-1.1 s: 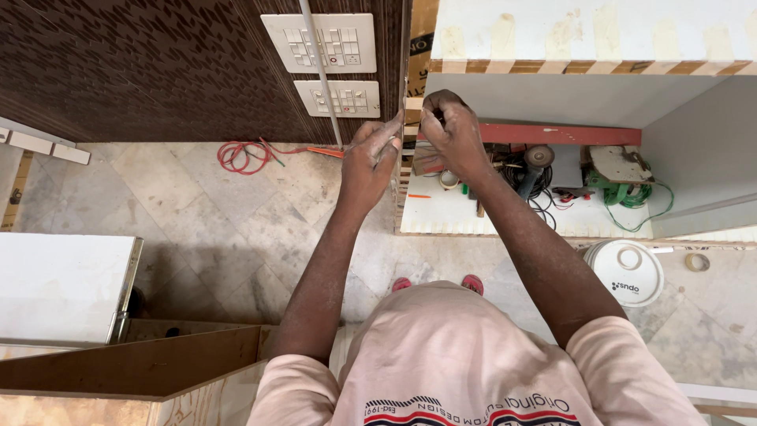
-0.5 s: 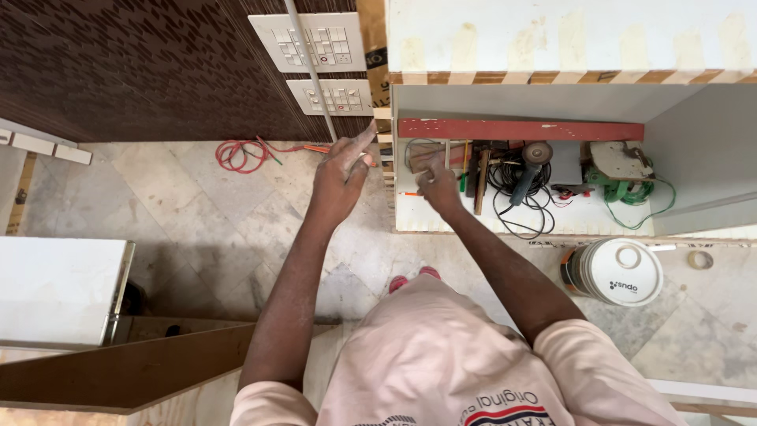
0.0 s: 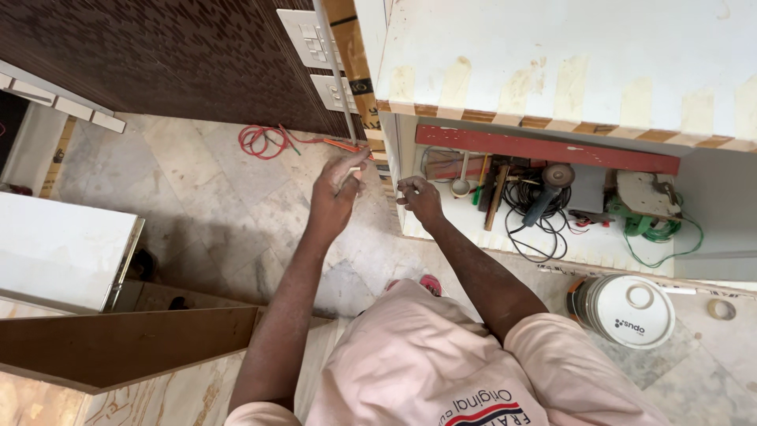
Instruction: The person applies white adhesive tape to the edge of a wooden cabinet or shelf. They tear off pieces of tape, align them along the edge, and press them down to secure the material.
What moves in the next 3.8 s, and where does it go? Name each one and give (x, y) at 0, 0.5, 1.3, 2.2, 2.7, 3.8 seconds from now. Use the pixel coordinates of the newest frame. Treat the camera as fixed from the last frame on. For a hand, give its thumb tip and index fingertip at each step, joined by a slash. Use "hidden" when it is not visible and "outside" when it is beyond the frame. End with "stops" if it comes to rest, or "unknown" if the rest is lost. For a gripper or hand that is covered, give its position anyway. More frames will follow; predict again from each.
small roll of white adhesive tape: (350, 176) (371, 214) (375, 205) stops
left hand: (355, 178)/(365, 151) (377, 210)/(384, 204) (375, 210)/(382, 193) (382, 215)/(388, 203) (378, 215)/(386, 202) (378, 211)/(386, 196)
right hand: (404, 187)/(400, 183) (400, 189)/(402, 186) (407, 199)/(413, 192) (408, 198)/(416, 197) (408, 202)/(415, 203) (417, 193)/(426, 190)

